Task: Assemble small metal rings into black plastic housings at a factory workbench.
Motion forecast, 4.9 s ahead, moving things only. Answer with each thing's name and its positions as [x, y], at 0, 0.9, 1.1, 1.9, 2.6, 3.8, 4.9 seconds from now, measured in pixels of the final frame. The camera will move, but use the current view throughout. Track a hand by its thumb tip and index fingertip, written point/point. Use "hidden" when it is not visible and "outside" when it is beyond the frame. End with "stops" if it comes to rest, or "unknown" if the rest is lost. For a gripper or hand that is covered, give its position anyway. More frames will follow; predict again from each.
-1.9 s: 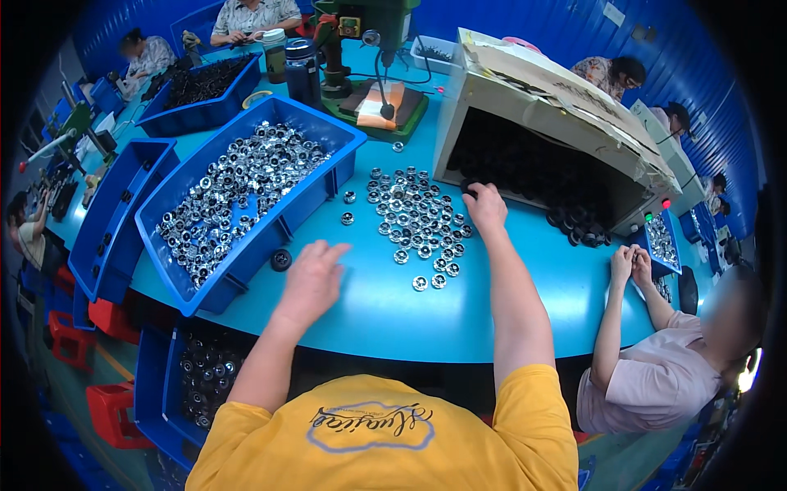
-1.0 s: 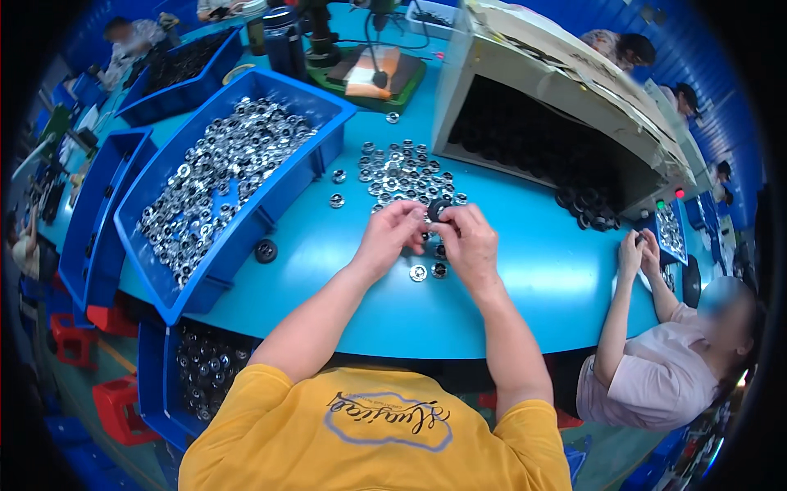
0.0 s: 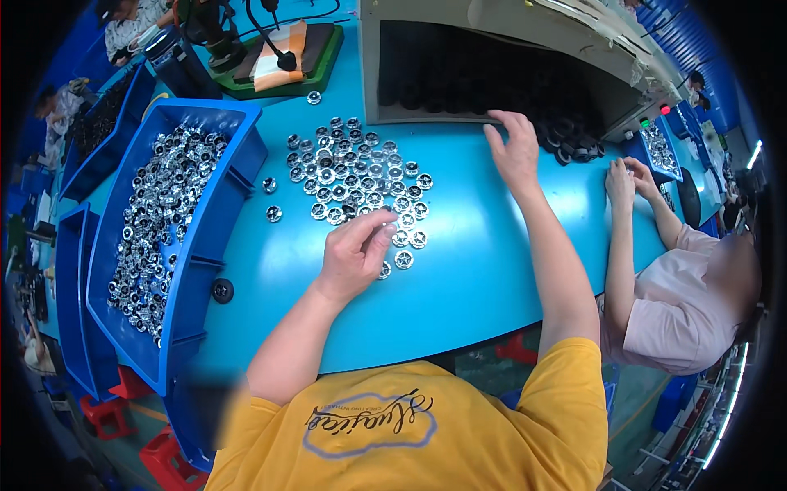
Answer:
left hand: [391, 230]/[392, 220] [375, 237]/[376, 231] [374, 237]/[376, 231] [380, 233]/[383, 226] [382, 233]/[384, 223] [390, 234]/[395, 224] [390, 235]/[394, 226]
right hand: [489, 128]/[492, 114] [564, 115]/[590, 104] [581, 87]/[600, 96] [581, 135]/[593, 127] [573, 164]/[579, 154] [368, 17]/[385, 1] [366, 14]/outside

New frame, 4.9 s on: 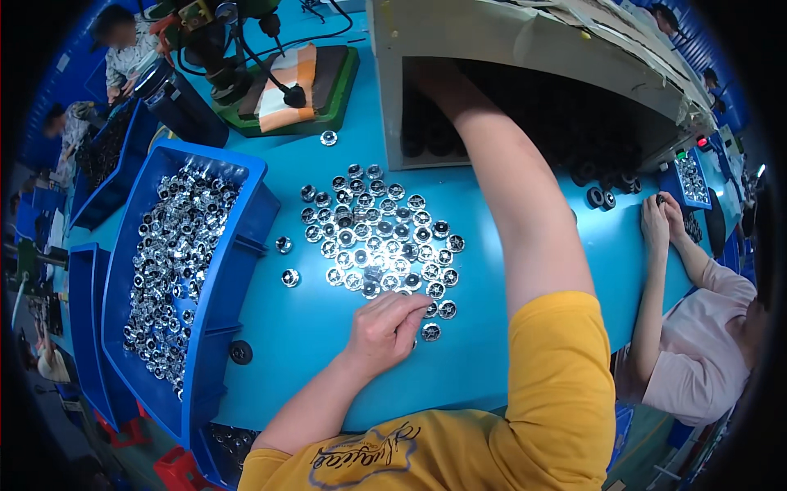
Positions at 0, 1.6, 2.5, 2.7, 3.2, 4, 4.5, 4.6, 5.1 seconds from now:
handful of black rubber rings: hidden hidden hidden hidden [459, 127] [497, 193] [473, 218] [471, 209] [461, 206]
right hand: [382, 34]/[394, 14] [397, 20]/[405, 4] [408, 19]/[414, 5] [411, 21]/[416, 6] [436, 81]/[455, 63] [529, 199]/[533, 170] [442, 206]/[436, 172] [431, 200]/[424, 165] [414, 191]/[414, 157]

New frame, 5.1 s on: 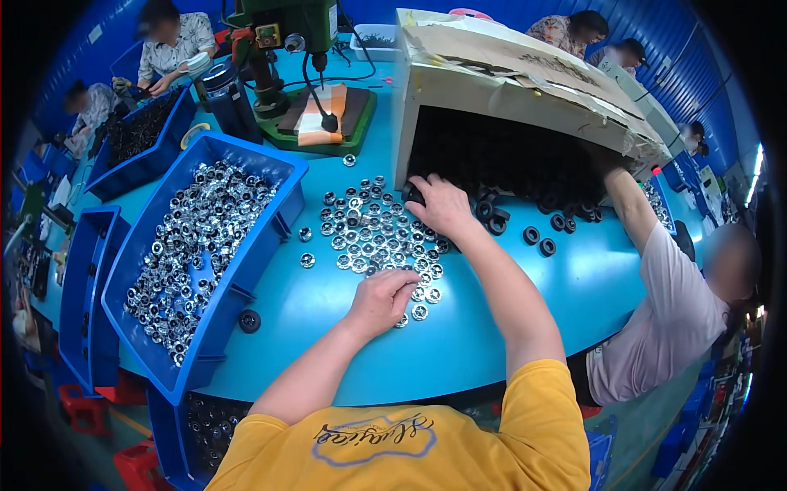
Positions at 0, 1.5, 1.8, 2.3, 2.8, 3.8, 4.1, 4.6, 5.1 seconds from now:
handful of black rubber rings: [448, 209] [455, 224] stops
black rubber ring: [497, 225] [504, 229] [469, 225] [386, 254] [376, 252] [375, 254] [379, 256] stops
chrome metal hub: [433, 296] [433, 296] [433, 296] [433, 296] [438, 283] [406, 255] stops
left hand: [412, 286]/[416, 280] [409, 284]/[413, 277] [408, 280]/[411, 271] [374, 249]/[383, 263] [355, 243]/[383, 251] [354, 243]/[377, 251] [390, 267]/[374, 242] [395, 274]/[373, 235] [395, 275]/[375, 236]
right hand: [412, 208]/[415, 182] [494, 237]/[507, 215] [462, 240]/[477, 203] [421, 264]/[428, 233] [433, 298]/[434, 278] [405, 258]/[407, 237] [409, 259]/[412, 238] [407, 262]/[410, 239] [405, 267]/[408, 243]

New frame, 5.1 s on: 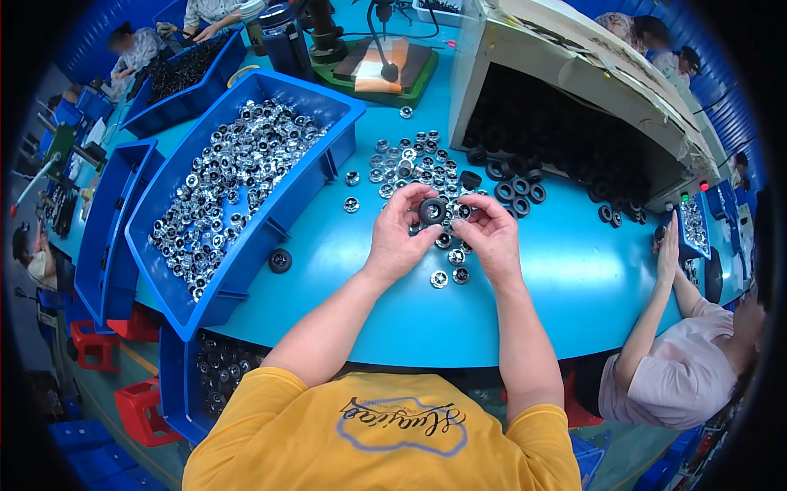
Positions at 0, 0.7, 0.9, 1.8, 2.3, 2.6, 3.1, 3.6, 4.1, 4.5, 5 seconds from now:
black rubber ring: [433, 211] [433, 212] [431, 212] [434, 212] [454, 216] [456, 218] [447, 225] [429, 208] [441, 218] [442, 216] [437, 213]
chrome metal hub: [462, 211] [453, 217] [453, 217] [461, 225] [473, 226] [478, 228] [471, 230] [464, 219] [450, 225] [449, 221] [453, 212]
left hand: [441, 232]/[427, 188] [442, 233]/[432, 191] [442, 232]/[434, 192] [437, 228]/[439, 193] [444, 231]/[447, 205] [447, 232]/[450, 226] [432, 227]/[441, 227] [411, 207]/[429, 209] [423, 210]/[436, 216] [428, 211]/[445, 200] [419, 206]/[441, 197]
right hand: [454, 226]/[460, 201] [449, 230]/[452, 204] [448, 229]/[454, 207] [467, 216]/[457, 214] [453, 226]/[455, 227] [455, 228]/[460, 229] [447, 231]/[452, 233] [454, 227]/[455, 206] [442, 236]/[454, 214] [443, 234]/[455, 214] [453, 226]/[458, 198]

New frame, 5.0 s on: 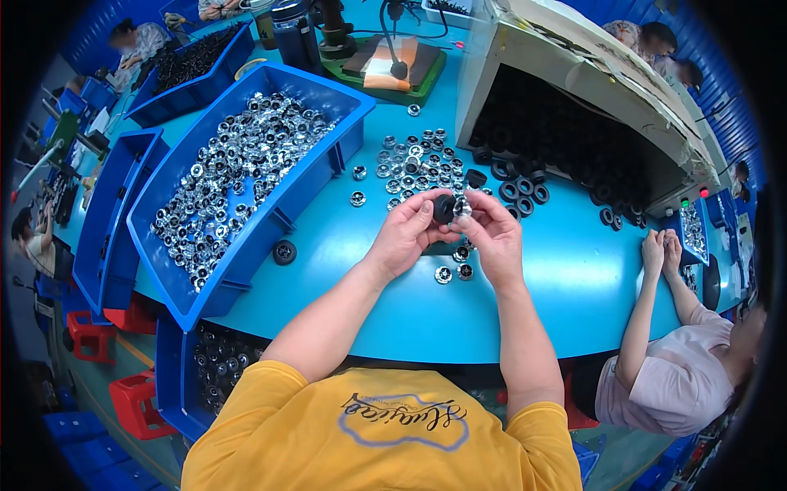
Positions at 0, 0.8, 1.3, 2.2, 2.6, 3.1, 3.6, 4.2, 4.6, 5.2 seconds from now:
black rubber ring: [444, 209] [448, 207] [443, 212] [434, 213] [446, 209] [451, 225] [449, 220] [447, 218] [336, 232] [315, 244]
chrome metal hub: [461, 207] [452, 218] [447, 217] [435, 215] [447, 212] [453, 225] [452, 220] [448, 218] [336, 232] [315, 243]
left hand: [427, 201]/[449, 193] [444, 209]/[457, 198] [444, 214]/[453, 204] [439, 212]/[443, 201] [450, 224]/[451, 186] [447, 239]/[456, 200] [453, 238]/[456, 198] [451, 236]/[453, 200] [343, 249]/[331, 213] [381, 245]/[377, 219]
right hand: [460, 222]/[465, 195] [454, 224]/[458, 211] [447, 223]/[453, 205] [441, 226]/[444, 218] [454, 216]/[451, 208] [455, 217]/[453, 212] [456, 217]/[451, 209] [467, 211]/[454, 209] [515, 189]/[511, 185] [483, 187]/[487, 173]

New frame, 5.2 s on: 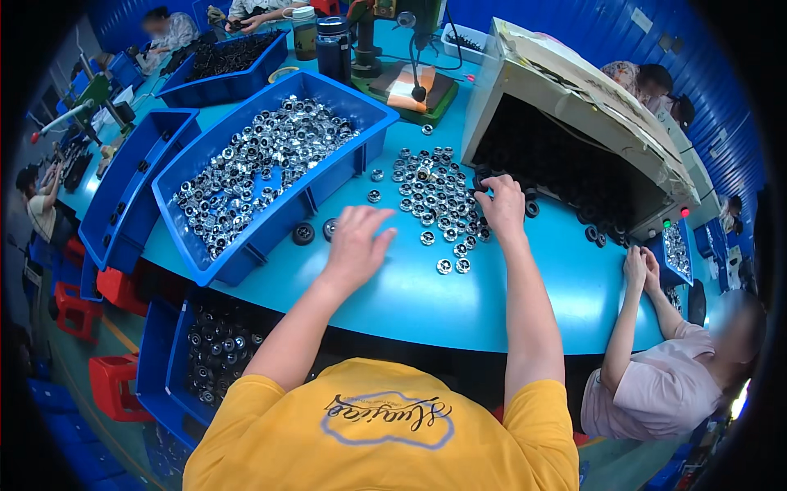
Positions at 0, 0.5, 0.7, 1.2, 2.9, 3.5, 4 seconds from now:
black rubber ring: [483, 185] [430, 202] [421, 199] [427, 206] [435, 217] [437, 218] [435, 211]
chrome metal hub: [462, 265] [462, 265] [462, 265] [469, 254] [445, 223] stops
left hand: [390, 234]/[389, 211] [419, 201]/[431, 206] [409, 197]/[424, 205] [409, 200]/[427, 208] [442, 232]/[427, 212] [445, 238]/[432, 213] [438, 224]/[433, 210]
right hand: [479, 198]/[483, 186] [453, 225]/[460, 211] [464, 262]/[469, 247] [467, 265]/[471, 248] [440, 234]/[442, 215] [444, 231]/[439, 216] [441, 231]/[446, 217]

